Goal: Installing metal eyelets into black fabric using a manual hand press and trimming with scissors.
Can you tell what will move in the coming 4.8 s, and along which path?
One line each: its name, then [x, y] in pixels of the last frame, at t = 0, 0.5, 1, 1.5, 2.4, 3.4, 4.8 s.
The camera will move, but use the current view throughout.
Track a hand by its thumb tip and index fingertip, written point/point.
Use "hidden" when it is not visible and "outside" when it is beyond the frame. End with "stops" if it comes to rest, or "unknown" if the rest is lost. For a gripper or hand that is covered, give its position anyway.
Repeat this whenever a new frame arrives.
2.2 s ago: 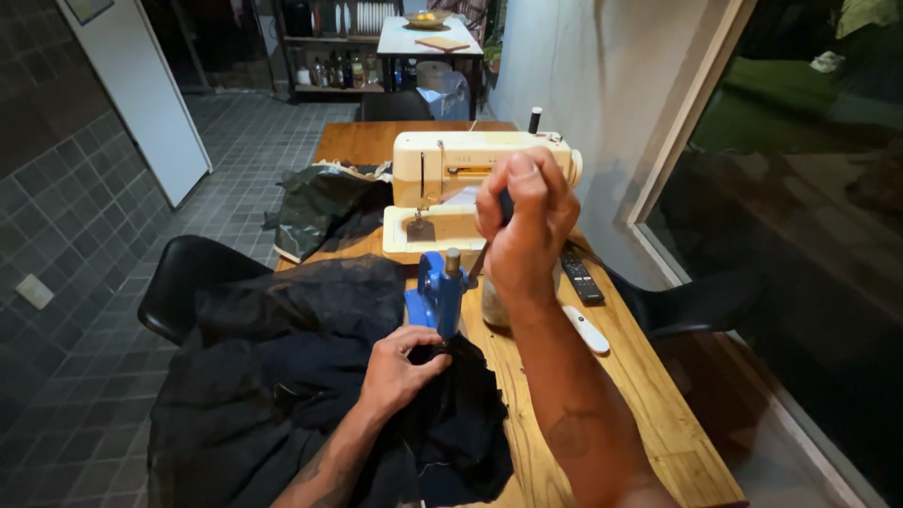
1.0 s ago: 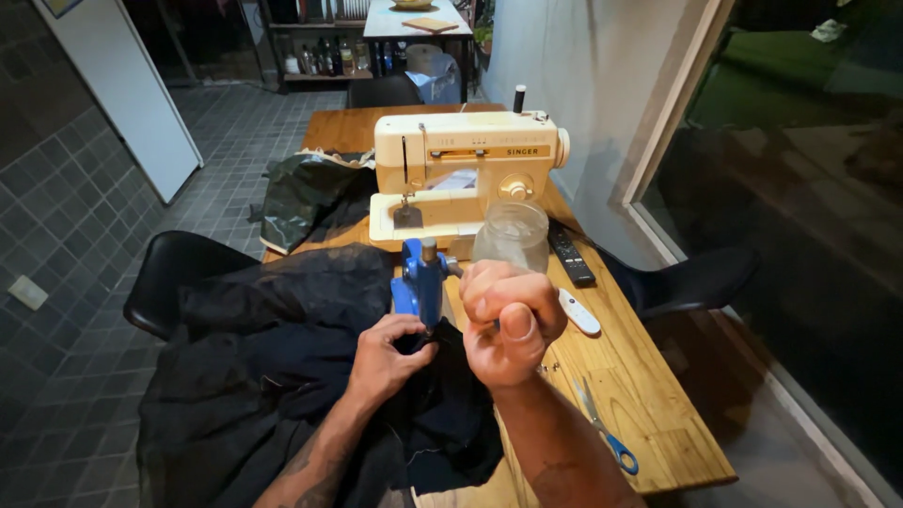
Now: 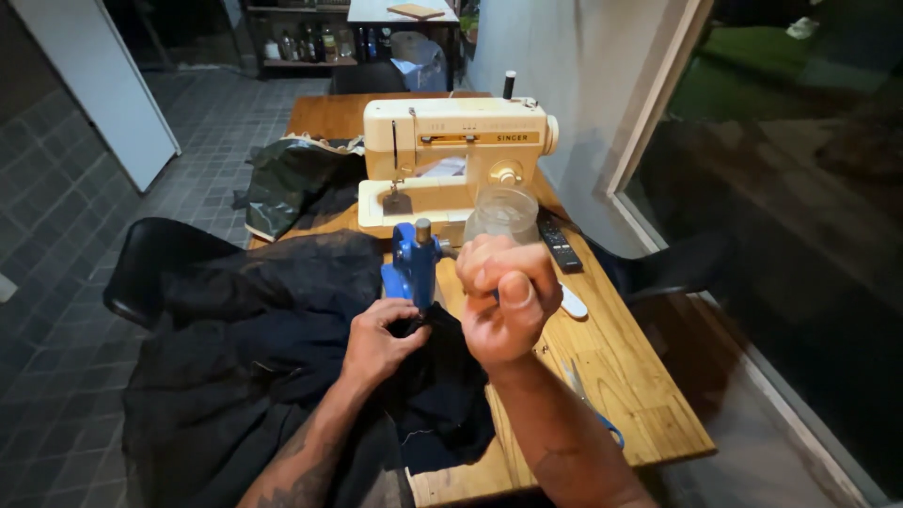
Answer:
blue-handled press lever: [477, 262] [429, 125] [417, 158] [417, 158] hidden hidden hidden
blue-handled scissors: [590, 406] [590, 406] [590, 406] [590, 406] [590, 406] [590, 406] [548, 421]
left hand: [426, 328]/[418, 310] [424, 322]/[418, 309] [426, 327]/[402, 298] [428, 341]/[413, 300] [416, 419]/[429, 419] [460, 457]/[453, 465] [450, 456]/[439, 438]
right hand: [518, 272]/[482, 284] [430, 141]/[429, 108] [451, 270]/[438, 245] [429, 336]/[438, 315] [449, 423]/[470, 424] [463, 492]/[465, 471] [530, 364]/[529, 351]

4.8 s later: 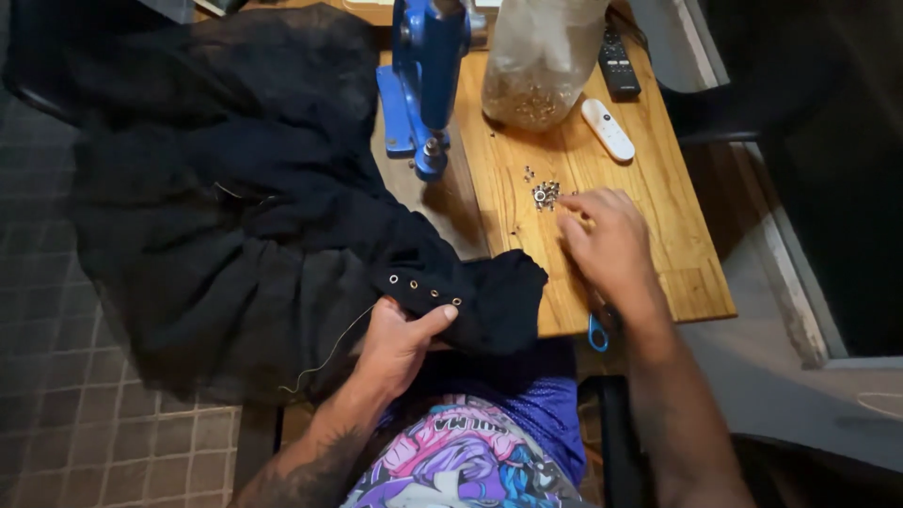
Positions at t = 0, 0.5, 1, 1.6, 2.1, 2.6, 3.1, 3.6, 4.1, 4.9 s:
blue-handled scissors: [594, 308] [589, 285] stops
small metal eyelet: hidden hidden hidden hidden hidden hidden hidden [465, 288] [474, 285] [534, 219]
left hand: [454, 311]/[442, 290] [456, 307]/[442, 290] [456, 300]/[442, 286] [458, 294]/[441, 281] [466, 299]/[448, 285] [466, 300]/[449, 290] [455, 293]/[440, 279] [465, 295]/[447, 283] [456, 299]/[439, 287] [456, 294]/[442, 284]
right hand: [556, 219]/[558, 203] [495, 136]/[491, 131] [487, 147]/[487, 149] [469, 291]/[462, 282] [468, 293]/[466, 284] [479, 276]/[477, 270] [533, 222]/[535, 210] [470, 290]/[467, 285] [480, 284]/[475, 283] [535, 224]/[539, 218]

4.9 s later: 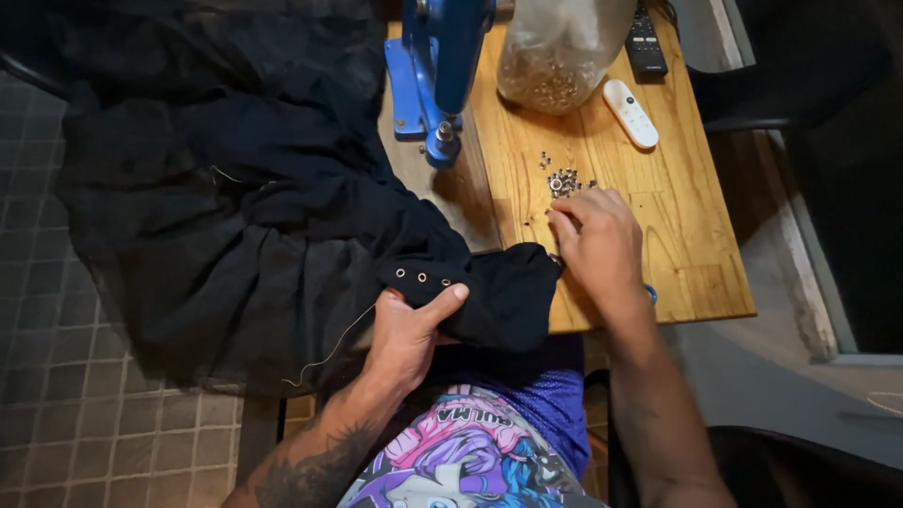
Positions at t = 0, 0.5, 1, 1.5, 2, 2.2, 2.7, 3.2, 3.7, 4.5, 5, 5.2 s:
black tulle dress: [268, 186] [268, 186] [271, 187] [274, 188] [276, 199] [274, 200] [274, 198] [278, 202] [275, 205] [270, 196] [270, 186] [272, 187]
left hand: [466, 288]/[451, 276] [466, 290]/[449, 278] [468, 290]/[450, 274] [476, 291]/[457, 279] [472, 291]/[462, 298] [468, 286]/[457, 292] [432, 289]/[430, 301] [422, 300]/[444, 301] [411, 280]/[459, 284] [490, 283]/[493, 249] [479, 242]/[474, 214] [458, 168]/[451, 153]
right hand: [551, 216]/[555, 210] [494, 273]/[494, 272] [483, 284]/[481, 280] [483, 285]/[487, 284] [484, 301]/[481, 288] [466, 325]/[473, 285] [448, 332]/[480, 272] [493, 319]/[487, 267] [501, 290]/[479, 282] [485, 279]/[479, 269] [470, 247]/[482, 252] [461, 179]/[475, 179]

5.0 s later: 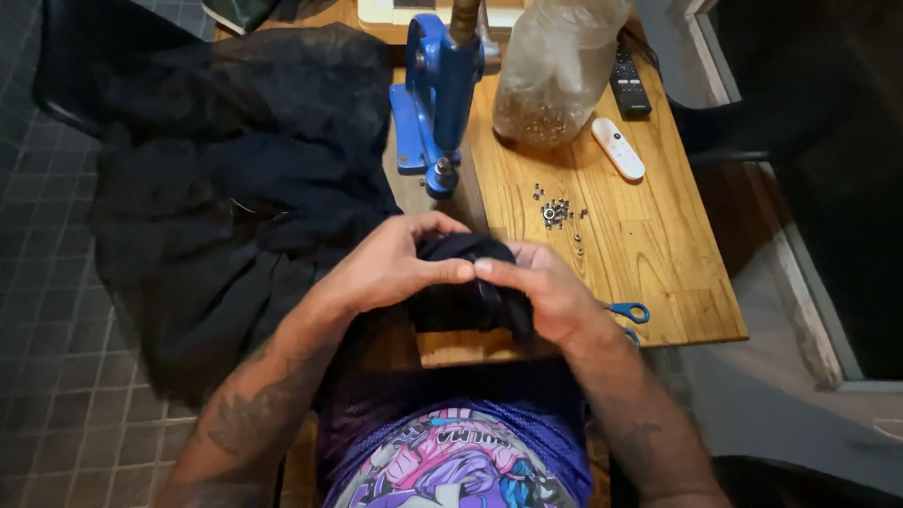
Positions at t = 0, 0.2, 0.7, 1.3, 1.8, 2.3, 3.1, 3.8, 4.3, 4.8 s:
blue-handled press lever: outside outside outside outside outside outside outside outside [633, 7] [622, 91]
left hand: [476, 263]/[471, 238] [457, 195]/[451, 182] [433, 151]/[429, 142] [436, 159]/[428, 133] [445, 163]/[441, 148] [442, 158]/[440, 158] [450, 162]/[444, 162] [449, 177]/[443, 160] stops
right hand: [467, 267]/[478, 272] [459, 205]/[471, 206] [445, 159]/[453, 151] [440, 155]/[451, 150] [448, 158]/[447, 149] outside outside unknown

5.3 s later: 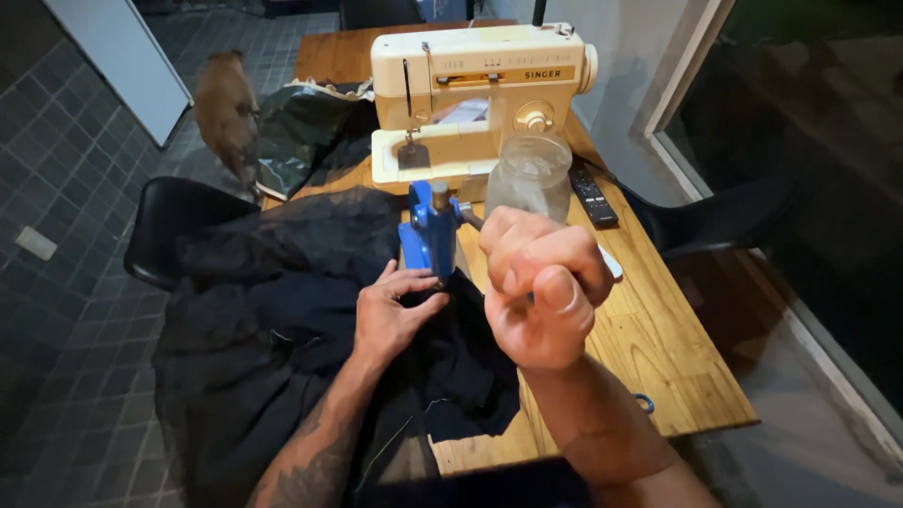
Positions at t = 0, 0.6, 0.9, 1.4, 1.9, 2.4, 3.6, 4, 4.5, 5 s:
black tulle dress: [325, 344] [319, 341] [318, 336] [311, 335] [315, 338] [316, 335] [306, 340] [317, 344] [315, 342] [320, 336]
blue-handled press lever: [505, 243] [486, 230] [471, 151] [423, 107] [431, 117] [431, 117] [431, 117] hidden hidden hidden
left hand: [445, 295]/[437, 277] [445, 293]/[436, 277] [441, 293]/[435, 278] [438, 289]/[432, 276] [442, 279]/[436, 271] [443, 291]/[436, 273] [451, 355]/[440, 373] [467, 327]/[459, 347] [456, 335]/[441, 344] [432, 387]/[416, 375]
right hand: [550, 274]/[513, 287] [547, 241]/[508, 257] [517, 102]/[491, 80] [441, 142]/[434, 111] [442, 266]/[435, 265] [446, 279]/[449, 262] [484, 418]/[472, 391] [501, 414]/[486, 378] [540, 399]/[520, 361] [535, 369]/[532, 360]

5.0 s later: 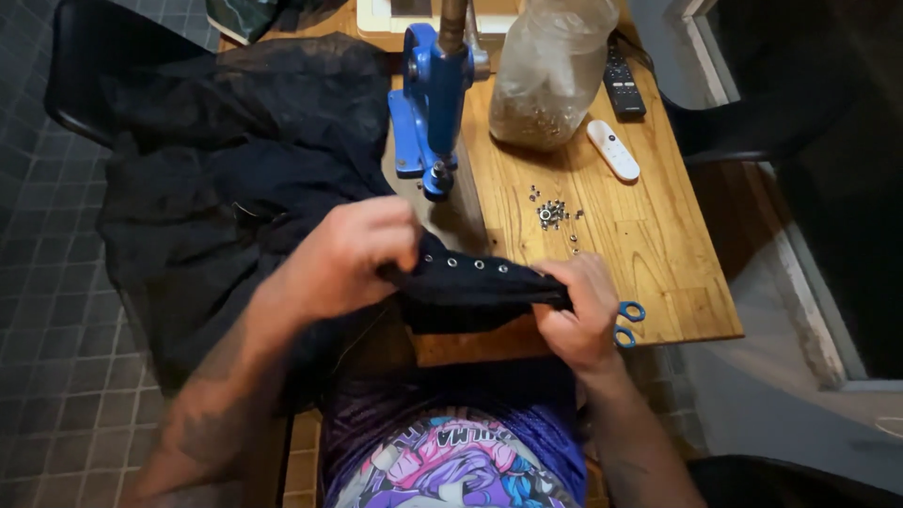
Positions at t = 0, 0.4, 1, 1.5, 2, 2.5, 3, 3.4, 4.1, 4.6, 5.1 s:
small metal eyelet: hidden hidden hidden hidden hidden hidden hidden hidden [546, 222] [484, 331] [481, 324]
left hand: [421, 283]/[403, 268] [396, 293]/[388, 294] [416, 318]/[390, 307] [369, 284]/[374, 271] [345, 332]/[375, 301] [474, 357]/[465, 320] [466, 320]/[454, 295] [464, 316]/[448, 293] [453, 302]/[432, 289] [444, 305]/[439, 289] [442, 306]/[444, 294]
right hand: [538, 273]/[537, 263] [544, 278]/[553, 292] [519, 311]/[535, 324] [522, 327]/[520, 316] [508, 355]/[527, 328] [516, 358]/[520, 352] [525, 342]/[510, 297] [539, 229]/[549, 221] [550, 230]/[552, 228] [488, 329]/[487, 323] [485, 325]/[484, 323]

